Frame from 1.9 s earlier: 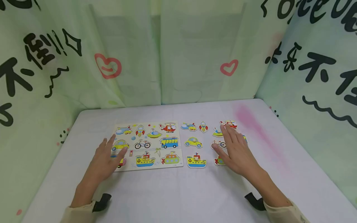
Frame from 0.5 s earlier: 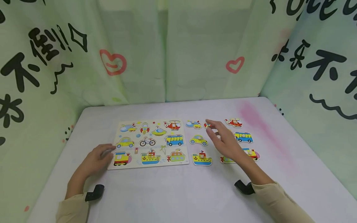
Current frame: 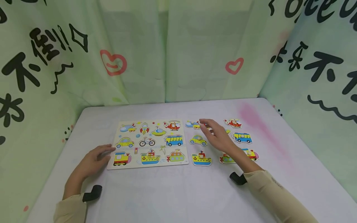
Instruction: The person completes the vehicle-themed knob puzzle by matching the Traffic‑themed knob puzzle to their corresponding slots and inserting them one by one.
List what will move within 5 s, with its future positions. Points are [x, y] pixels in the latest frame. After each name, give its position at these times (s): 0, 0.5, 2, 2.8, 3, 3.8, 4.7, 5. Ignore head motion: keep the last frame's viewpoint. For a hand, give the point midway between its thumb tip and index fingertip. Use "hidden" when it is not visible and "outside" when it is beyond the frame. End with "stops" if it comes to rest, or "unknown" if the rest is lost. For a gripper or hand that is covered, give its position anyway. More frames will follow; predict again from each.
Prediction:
blue and yellow airplane puzzle piece: [193, 125] [193, 125] [191, 125] [185, 121] [181, 120] [160, 122] [141, 125] [139, 123]
right hand: [204, 123] [199, 120] [195, 122] [189, 118] [185, 118] [166, 120] [147, 122] [145, 121]

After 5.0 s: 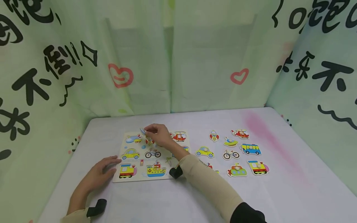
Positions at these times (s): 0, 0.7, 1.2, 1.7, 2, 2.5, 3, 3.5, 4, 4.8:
blue and yellow airplane puzzle piece: [144, 133] [136, 134] [134, 135] [131, 137] [131, 139] [130, 140] [130, 140] stops
right hand: [150, 131] [143, 131] [141, 132] [138, 133] [138, 134] [136, 135] [137, 135] [139, 134] [141, 134] [154, 130]

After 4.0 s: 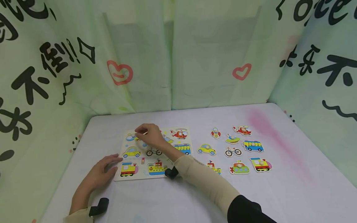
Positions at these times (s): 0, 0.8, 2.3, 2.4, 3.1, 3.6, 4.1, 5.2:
right hand: [142, 132] [155, 128] [192, 126] [194, 126] [208, 126] [216, 127] [217, 129] [218, 131]

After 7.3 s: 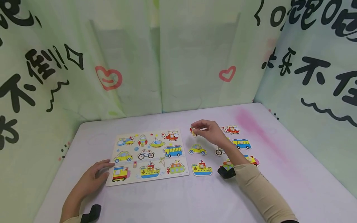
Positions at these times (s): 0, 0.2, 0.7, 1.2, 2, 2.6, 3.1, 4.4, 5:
red-finned rocket puzzle piece: [194, 131] [190, 133] [176, 137] [167, 136] [154, 138] [149, 139] [143, 139] [140, 143] [141, 141]
right hand: [197, 129] [193, 130] [180, 134] [172, 134] [159, 134] [153, 135] [148, 136] [144, 140] [145, 138]

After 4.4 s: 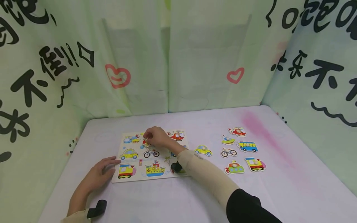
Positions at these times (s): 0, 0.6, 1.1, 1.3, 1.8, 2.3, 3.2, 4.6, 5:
right hand: [150, 138] [151, 137] [151, 136] [151, 136] [155, 134] [163, 134] [180, 130] [224, 134] [230, 135]

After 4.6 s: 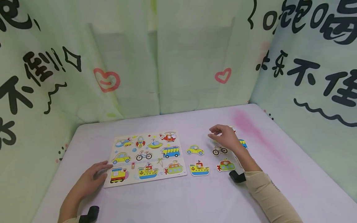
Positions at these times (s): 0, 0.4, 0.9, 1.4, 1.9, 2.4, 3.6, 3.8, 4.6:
yellow flying saucer puzzle piece: [216, 140] [216, 140] [216, 140] [218, 139] [218, 139] [214, 138] [199, 142] [193, 142] [178, 143]
right hand: [214, 132] [220, 134] [220, 136] [221, 136] [221, 135] [217, 135] [201, 139] [196, 139] [181, 141]

